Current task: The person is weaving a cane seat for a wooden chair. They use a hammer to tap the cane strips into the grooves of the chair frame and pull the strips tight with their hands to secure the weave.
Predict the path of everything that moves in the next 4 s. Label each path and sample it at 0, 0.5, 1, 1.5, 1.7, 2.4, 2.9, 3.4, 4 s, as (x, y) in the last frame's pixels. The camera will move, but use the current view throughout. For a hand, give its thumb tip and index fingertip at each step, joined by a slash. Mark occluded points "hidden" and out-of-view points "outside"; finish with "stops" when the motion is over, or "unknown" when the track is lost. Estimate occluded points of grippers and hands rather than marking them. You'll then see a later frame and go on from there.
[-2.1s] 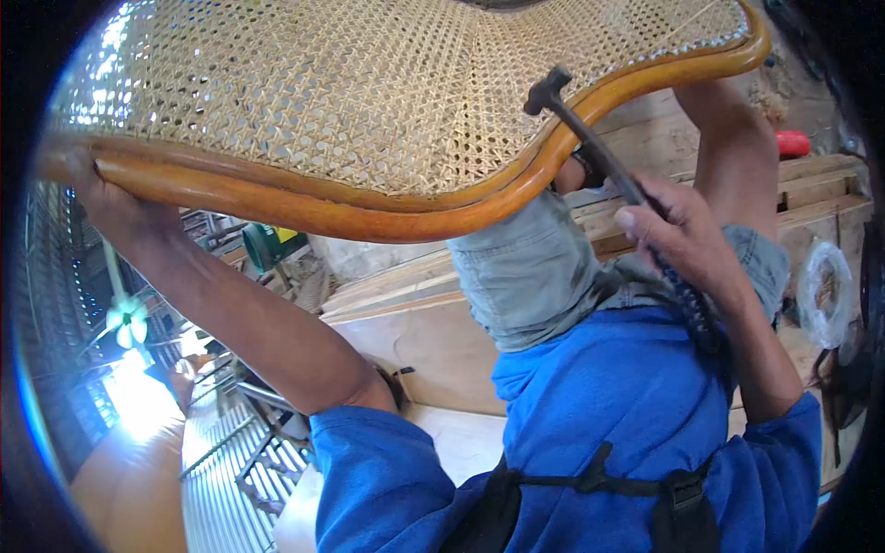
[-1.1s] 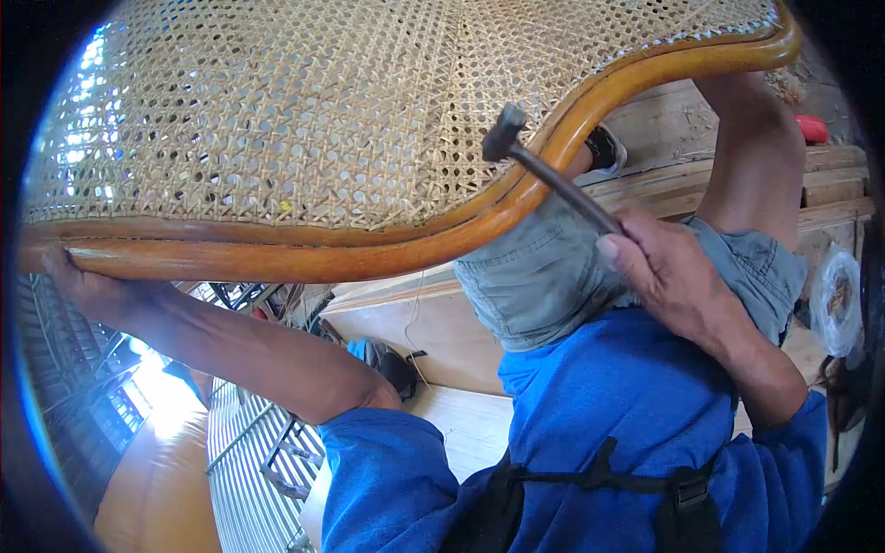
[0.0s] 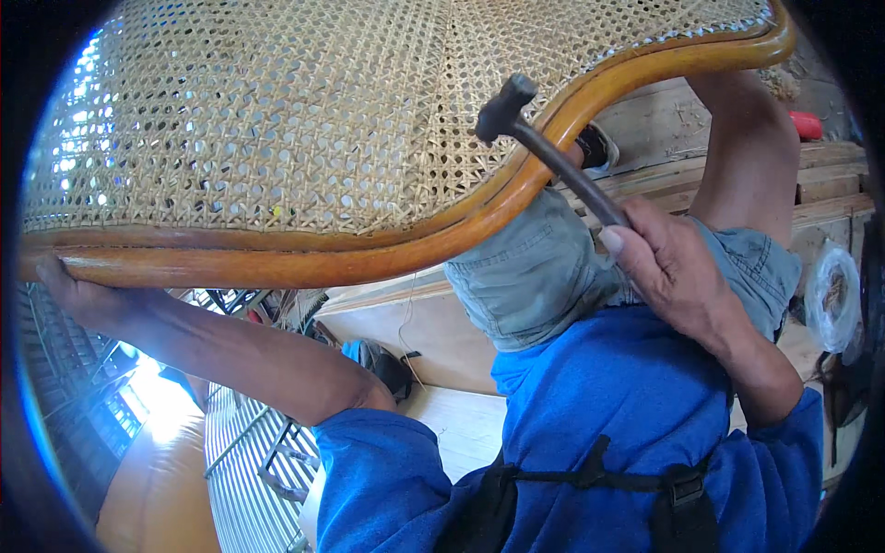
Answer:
hammer with dark wrapped handle: (597, 202) (589, 220) (586, 222) (590, 189) (576, 231) (565, 239) (579, 208) (555, 240) (545, 242)
right hand: (607, 238)/(623, 243) (596, 246)/(615, 251) (593, 244)/(613, 242) (600, 233)/(621, 233) (585, 254)/(605, 253) (569, 264)/(594, 259) (574, 254)/(597, 249) (563, 268)/(587, 261) (552, 271)/(580, 263)

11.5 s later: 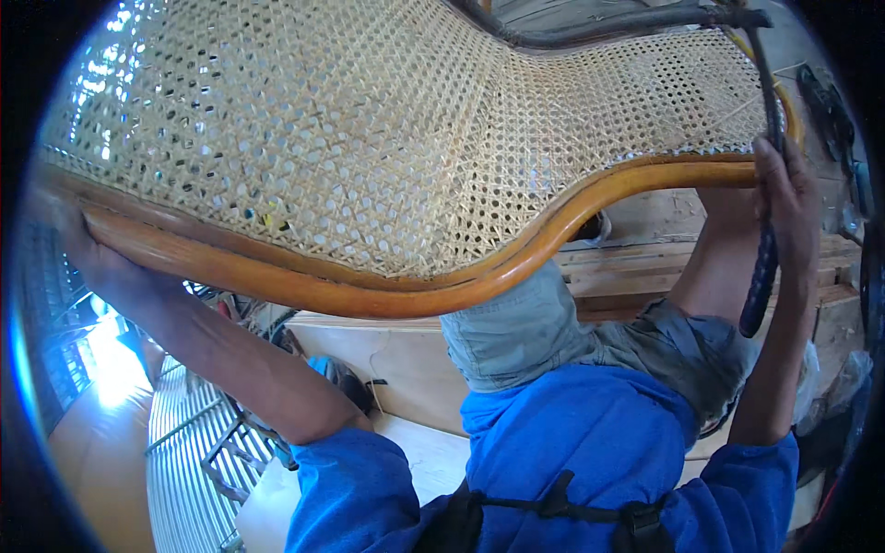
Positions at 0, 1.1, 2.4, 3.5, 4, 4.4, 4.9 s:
wooden chair with woven cane seat: (429, 152) (419, 157) (434, 163) (444, 153) (430, 173) (427, 194) (431, 195)
hammer with dark wrapped handle: (773, 152) (755, 175) (611, 272) (604, 287) (603, 288) (566, 301) (549, 297)
left hand: (61, 202)/(80, 172) (288, 257)/(278, 239) (412, 344)/(410, 326) (442, 261)/(409, 257) (231, 191)/(238, 192) (237, 203)/(254, 195) (236, 202)/(253, 197)
right hand: (760, 141)/(753, 148) (738, 137)/(738, 162) (597, 273)/(588, 268) (591, 294)/(574, 245) (583, 291)/(591, 301) (551, 317)/(563, 331) (545, 317)/(555, 310)

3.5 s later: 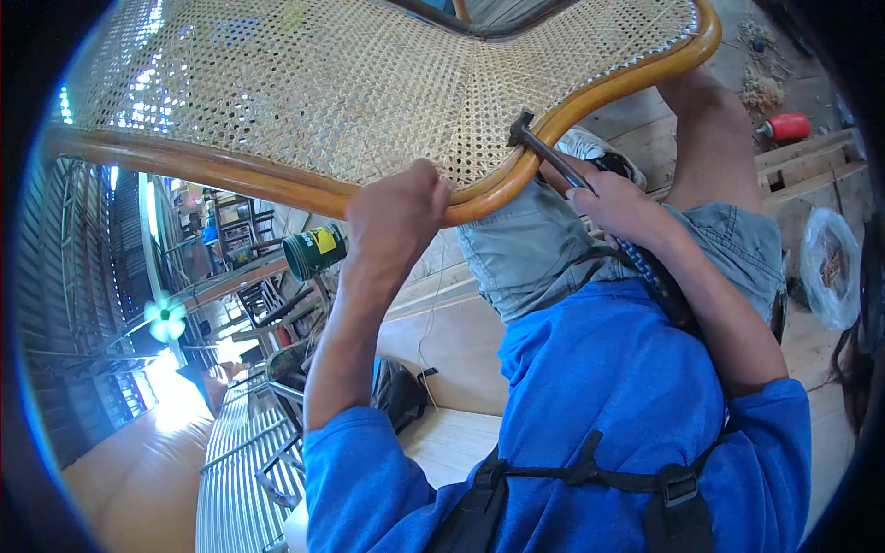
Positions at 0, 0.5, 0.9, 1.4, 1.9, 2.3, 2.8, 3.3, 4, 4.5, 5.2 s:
wooden chair with woven cane seat: (429, 104) (430, 122) (430, 129) (435, 131) (438, 131) (440, 129) (444, 130) (454, 119) (469, 148) stops
hammer with dark wrapped handle: (595, 196) (589, 193) (552, 200) (548, 214) (556, 194) (561, 189) (556, 211) (585, 217) (645, 168) stops
left hand: (445, 184)/(421, 188) (288, 146)/(291, 161) (293, 148)/(304, 160) (292, 150)/(303, 161) (293, 153)/(302, 163) (292, 154)/(299, 158) (289, 156)/(305, 165) (298, 166)/(313, 179) (352, 201)/(358, 204) (351, 200)/(354, 204) (354, 205)/(352, 209)
right hand: (581, 200)/(560, 168) (571, 197)/(586, 210) (542, 216)/(560, 232) (546, 229)/(558, 228) (546, 215)/(560, 219) (548, 212)/(563, 221) (552, 229)/(574, 231) (576, 229)/(602, 234) (638, 177)/(657, 178) (639, 178)/(660, 183) (640, 179)/(660, 186)

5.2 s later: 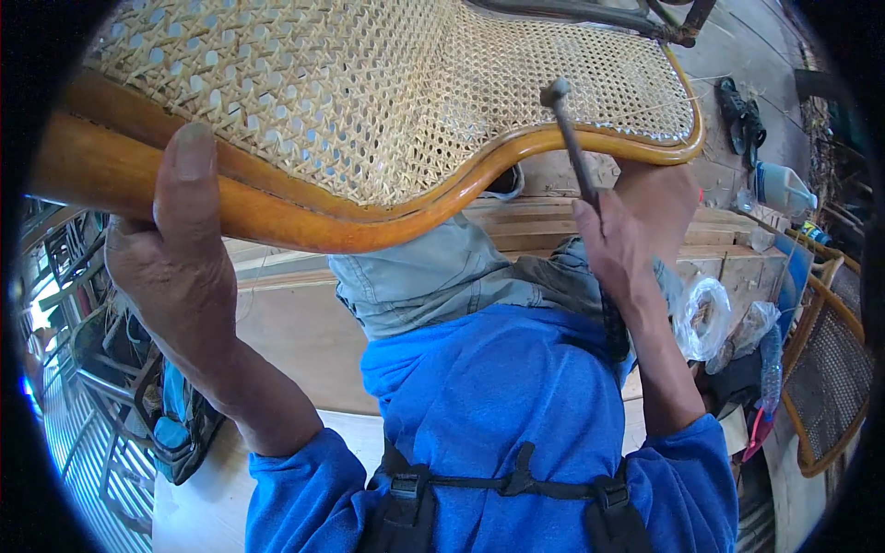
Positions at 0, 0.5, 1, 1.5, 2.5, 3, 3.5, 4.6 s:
wooden chair with woven cane seat: (404, 105) (400, 104) (400, 103) (420, 76) stops
hammer with dark wrapped handle: (589, 194) (584, 202) (571, 206) (653, 249) (645, 235) (642, 234) (586, 198) (659, 249)
left hand: (202, 144)/(189, 149) (192, 130)/(190, 134) (195, 132)/(190, 141) (522, 246)/(475, 247) (514, 118)/(476, 105) (501, 124)/(473, 112) (480, 135)/(452, 117) (464, 111)/(451, 106)
right hand: (580, 205)/(591, 217) (576, 210)/(589, 214) (563, 211)/(574, 212) (643, 245)/(640, 255) (637, 233)/(629, 248) (635, 231)/(629, 251) (576, 194)/(581, 212) (656, 245)/(644, 255)

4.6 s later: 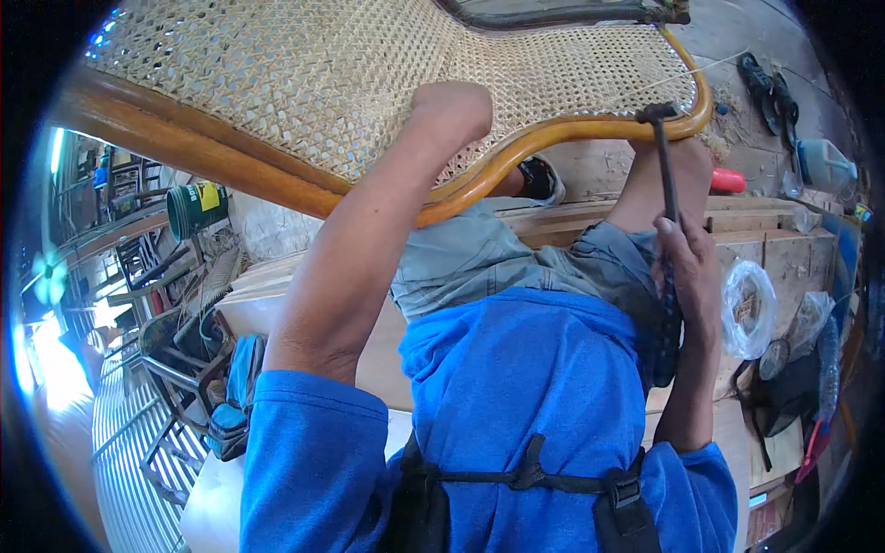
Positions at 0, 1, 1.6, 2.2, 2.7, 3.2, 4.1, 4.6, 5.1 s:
bunch of short cane pieces: hidden (571, 179) (559, 180) (582, 159) (583, 182) (585, 184) hidden hidden hidden
left hand: (475, 122)/(467, 120) (513, 118)/(593, 147) (510, 122)/(596, 148) (563, 144)/(583, 171) (578, 168)/(577, 182) (582, 167)/(590, 188) (579, 117)/(577, 112) (578, 99)/(583, 96) (586, 98)/(583, 93)
right hand: (666, 220)/(659, 233) (701, 298)/(702, 286) (583, 179)/(570, 157) (590, 165)/(591, 148) (593, 191)/(598, 169) (595, 183)/(591, 185) (587, 131)/(584, 126) (570, 109)/(566, 102) (565, 112)/(564, 99)

